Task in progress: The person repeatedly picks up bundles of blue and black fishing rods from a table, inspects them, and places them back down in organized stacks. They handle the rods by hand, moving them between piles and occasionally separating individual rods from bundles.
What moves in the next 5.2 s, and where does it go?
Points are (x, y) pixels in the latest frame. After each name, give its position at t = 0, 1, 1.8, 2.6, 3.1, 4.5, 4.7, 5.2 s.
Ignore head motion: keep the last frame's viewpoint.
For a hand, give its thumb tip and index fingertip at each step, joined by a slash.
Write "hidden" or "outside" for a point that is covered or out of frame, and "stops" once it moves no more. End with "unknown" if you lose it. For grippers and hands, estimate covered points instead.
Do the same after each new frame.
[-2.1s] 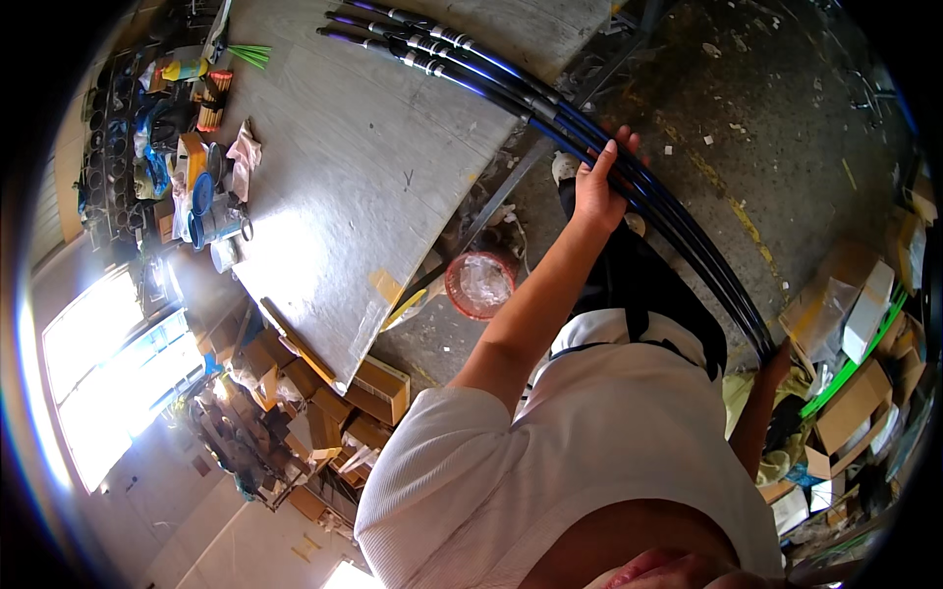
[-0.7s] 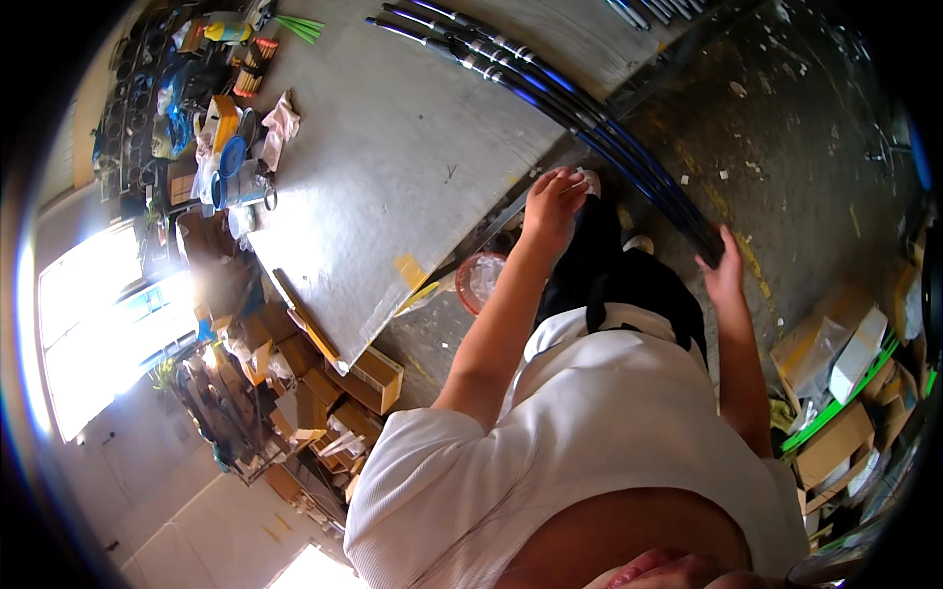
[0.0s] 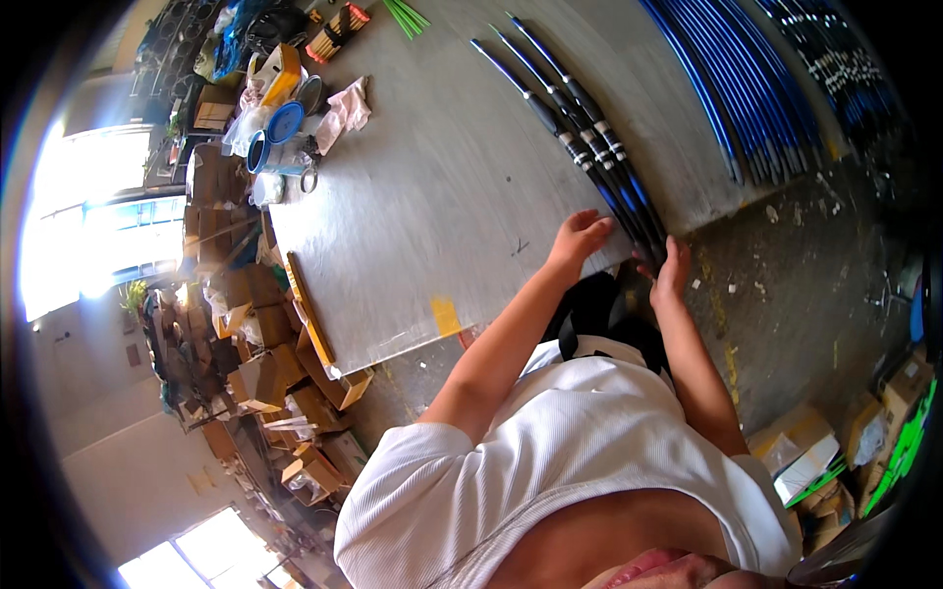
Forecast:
bundle of blue and black fishing rods: (589, 144) (519, 133) (512, 172) (492, 185) (434, 232) (383, 243) (384, 233) (379, 234)
left hand: (602, 219)/(599, 214) (594, 186)/(588, 176) (587, 208)/(576, 197) (467, 234)/(447, 190) (448, 295)/(416, 272) (419, 271)/(389, 267) (430, 263)/(397, 260) (429, 266)/(394, 260)
right hand: (674, 238)/(668, 239) (559, 190)/(575, 137) (585, 183)/(541, 138) (568, 131)/(513, 128) (433, 160)/(409, 172) (503, 206)/(480, 196) (512, 211)/(490, 198) (568, 206)/(551, 186)

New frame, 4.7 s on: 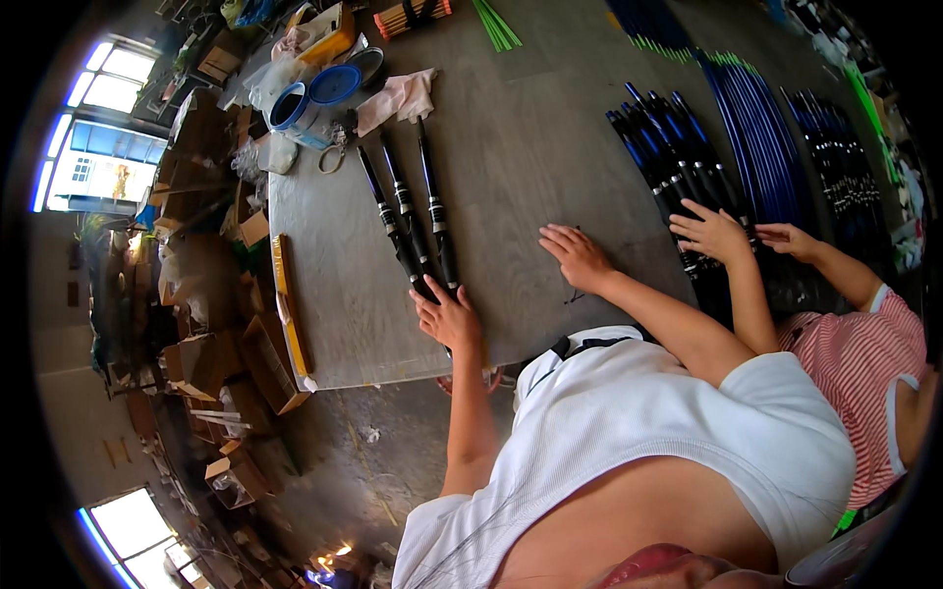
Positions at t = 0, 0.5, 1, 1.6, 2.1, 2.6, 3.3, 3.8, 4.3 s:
bundle of rod handle sections with silver rings: (663, 191) (663, 191) (663, 191) (663, 191) (720, 205) (691, 224) (614, 241) (610, 240) (607, 234)
left hand: (460, 288)/(425, 277) (459, 291)/(424, 276) (573, 281)/(565, 248) (657, 252)/(641, 206) (656, 266)/(640, 238) (674, 328)/(661, 306) (610, 321)/(588, 301) (612, 313)/(589, 287) (608, 332)/(586, 299)
right hand: (562, 257)/(545, 239) (618, 266)/(609, 244) (726, 241)/(739, 223) (743, 216)/(754, 212) (723, 256)/(734, 242) (664, 289)/(690, 256) (637, 277)/(649, 256) (642, 295)/(648, 265) (655, 344)/(660, 296)

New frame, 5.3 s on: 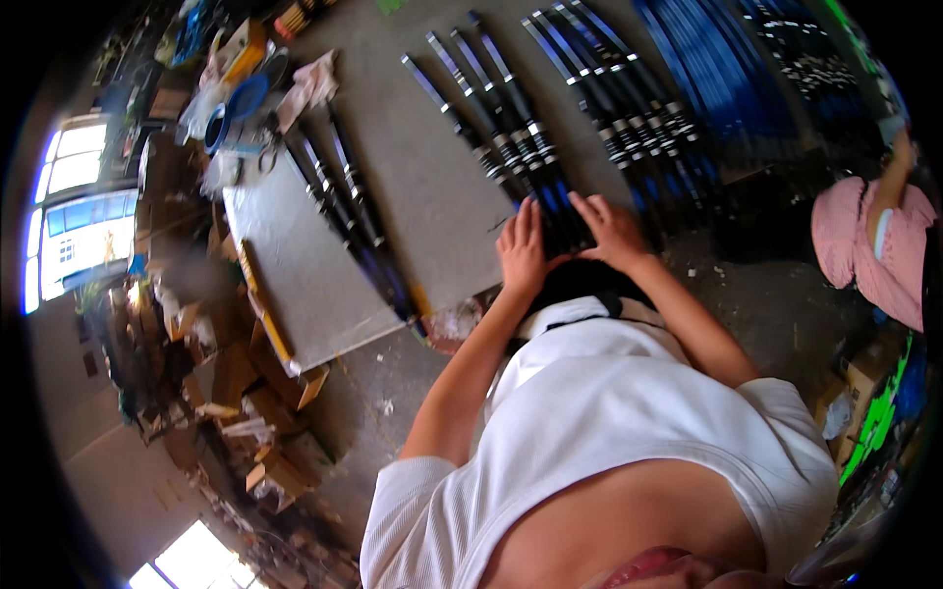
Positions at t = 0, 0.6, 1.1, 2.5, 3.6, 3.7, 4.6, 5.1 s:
bundle of blue rod sections with green tips: hidden (679, 56) (679, 55) (546, 196) (562, 266) (568, 270) (541, 271) (517, 255)
left hand: (565, 259)/(534, 204) (530, 283)/(506, 267) (538, 278)/(522, 268) (510, 130)/(509, 124) (534, 285)/(547, 233) (573, 328)/(587, 282) (595, 368)/(611, 335) (562, 331)/(572, 300)
right hand: (584, 252)/(578, 195) (694, 123)/(707, 113) (684, 124)/(700, 120) (667, 313)/(646, 287) (665, 369)/(654, 377) (664, 374)/(653, 382) (652, 358)/(641, 369) (646, 347)/(635, 355)

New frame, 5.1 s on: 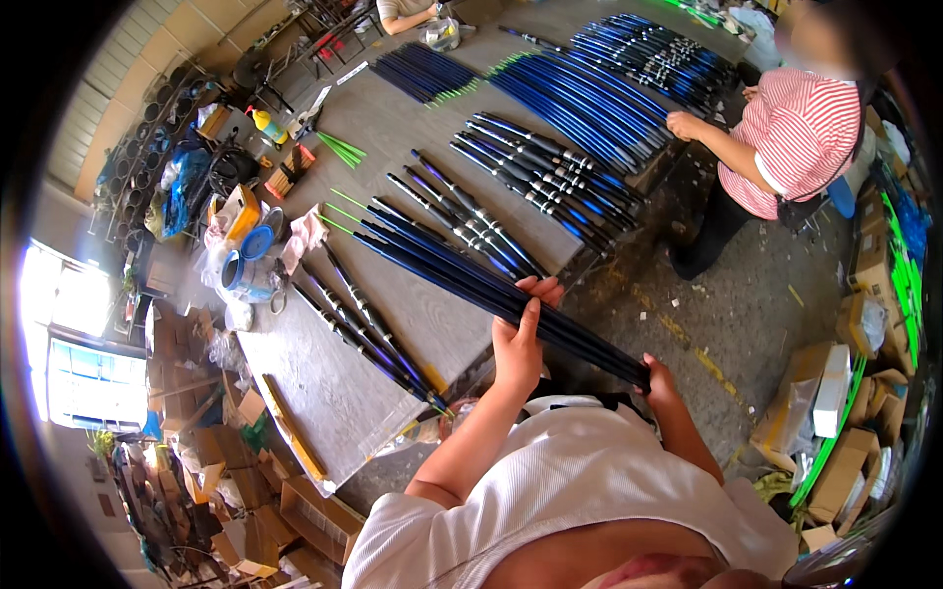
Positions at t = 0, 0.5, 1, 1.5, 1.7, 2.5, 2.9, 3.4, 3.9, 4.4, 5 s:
bundle of blue rod sections with green tips: (494, 290) (495, 294) (490, 299) (489, 304) (489, 306) (485, 314) (485, 315) (491, 316) (560, 308) (629, 320) (618, 369)
right hand: (648, 352)/(643, 365) (648, 354)/(642, 364) (644, 353)/(639, 364) (643, 354)/(639, 366) (642, 355)/(639, 367) (638, 354)/(634, 367) (638, 352)/(633, 365) (640, 353)/(635, 366) (683, 373)/(678, 386) (708, 418)/(698, 425) (737, 441)/(723, 452)

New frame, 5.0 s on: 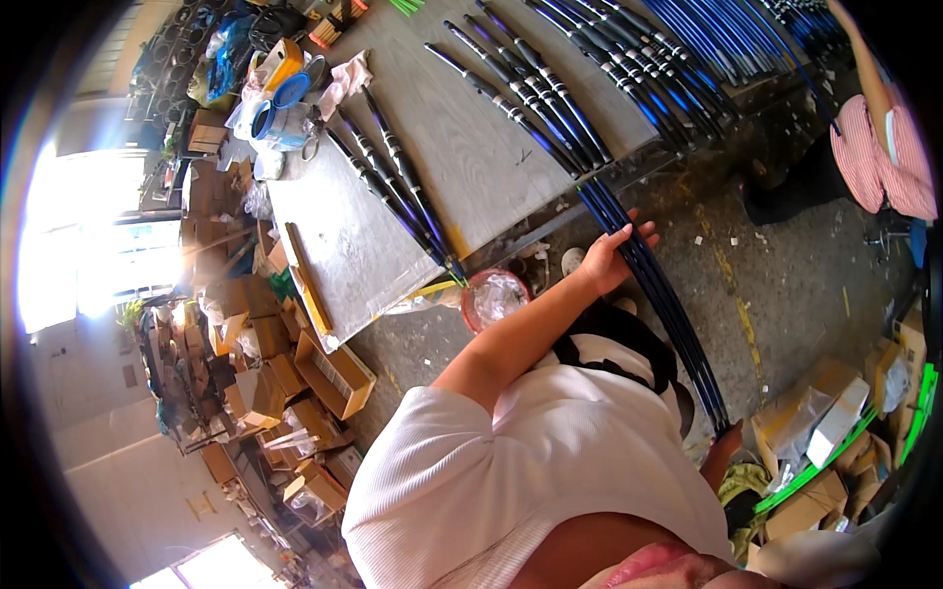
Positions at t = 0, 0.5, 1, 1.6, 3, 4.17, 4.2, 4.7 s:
bundle of rod handle sections with silver rings: (530, 88) (530, 88) (530, 88) (530, 88) (523, 92) (494, 105) (493, 104) (510, 82)
bundle of blue rod sections with green tips: (659, 287) (657, 280) (657, 274) (651, 265) (640, 258) hidden hidden hidden
left hand: (630, 228)/(634, 211) (626, 219)/(631, 203) (617, 205)/(631, 197) (600, 193)/(621, 191) (606, 197)/(602, 202) (536, 146)/(541, 148) (538, 142)/(546, 144) (534, 104)/(557, 105)
right hand: (743, 419)/(727, 423) (742, 419)/(725, 423) (742, 413)/(728, 419) (744, 398)/(728, 407) (728, 379)/(720, 384) (592, 190)/(591, 190) (590, 188)/(589, 188) (602, 142)/(594, 153)

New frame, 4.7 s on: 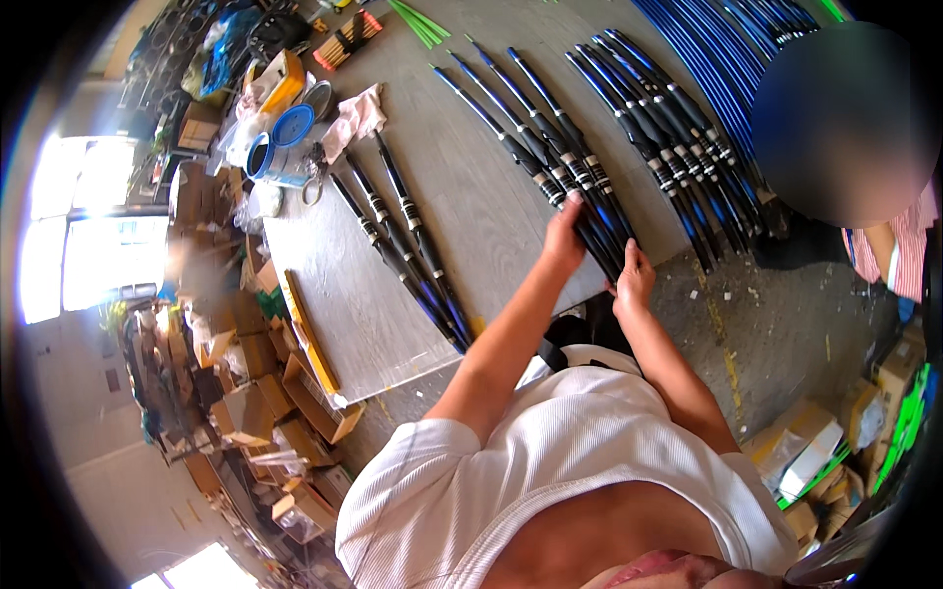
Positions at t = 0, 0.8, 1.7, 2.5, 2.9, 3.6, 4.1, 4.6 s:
bundle of rod handle sections with silver rings: (557, 174) (553, 158) (474, 239) (441, 225) stops
bundle of rod handle sections with silver rings: (654, 159) (654, 159) (654, 159) (654, 159) (654, 159) (622, 153) (620, 182) (615, 178)
left hand: (574, 194)/(596, 195) (336, 191)/(363, 110) (501, 387)/(495, 377) (482, 325)/(497, 295) (515, 314)/(523, 302) (639, 233)/(620, 233) (660, 277)/(651, 287) (642, 295)/(647, 293)
right hand: (635, 241)/(624, 247) (727, 164)/(715, 175) (428, 122)/(437, 124) (446, 166)/(437, 148) (601, 180)/(593, 156) (651, 206)/(655, 162) (671, 227)/(675, 205) (705, 264)/(685, 256)

